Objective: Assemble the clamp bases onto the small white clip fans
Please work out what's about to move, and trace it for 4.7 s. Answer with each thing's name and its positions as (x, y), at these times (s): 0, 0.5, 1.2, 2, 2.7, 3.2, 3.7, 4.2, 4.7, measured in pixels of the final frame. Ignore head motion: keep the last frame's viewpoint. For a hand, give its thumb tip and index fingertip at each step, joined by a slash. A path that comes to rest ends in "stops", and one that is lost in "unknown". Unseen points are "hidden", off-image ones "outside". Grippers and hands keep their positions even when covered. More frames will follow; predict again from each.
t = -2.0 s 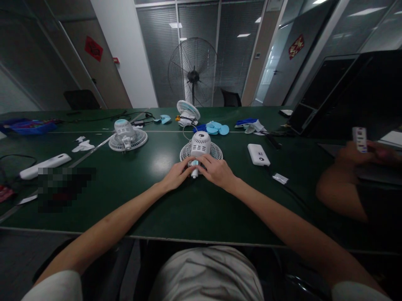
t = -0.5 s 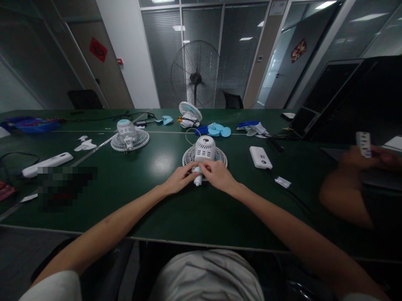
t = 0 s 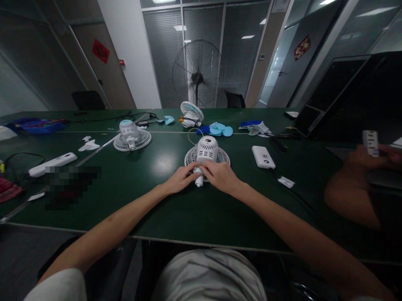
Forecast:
right hand: (201, 169)/(203, 171) (204, 175)/(200, 166) (206, 175)/(201, 168) (206, 174)/(199, 167) (205, 174)/(205, 173) (208, 174)/(202, 167) (207, 172)/(202, 167) (208, 174)/(206, 172) (205, 179)/(201, 176)

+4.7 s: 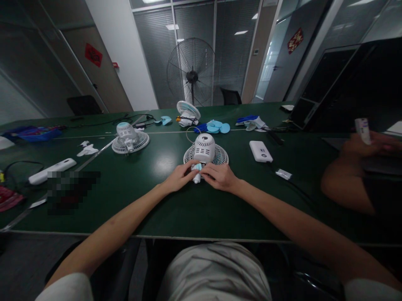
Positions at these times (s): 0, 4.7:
right hand: (204, 176)/(200, 173) (208, 172)/(201, 163)

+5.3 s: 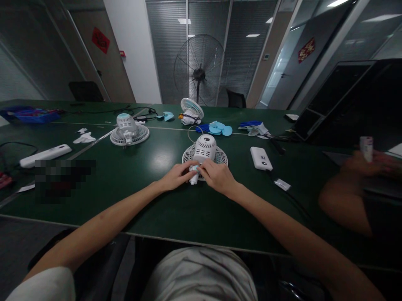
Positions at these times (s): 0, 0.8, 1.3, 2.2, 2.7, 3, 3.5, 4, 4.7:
right hand: (199, 169)/(201, 170) (205, 171)/(197, 166) (197, 170)/(198, 175) (199, 172)/(201, 172) (201, 175)/(198, 170) (199, 169)/(198, 167) (202, 175)/(196, 166) (199, 169)/(197, 159) (199, 169)/(196, 159)

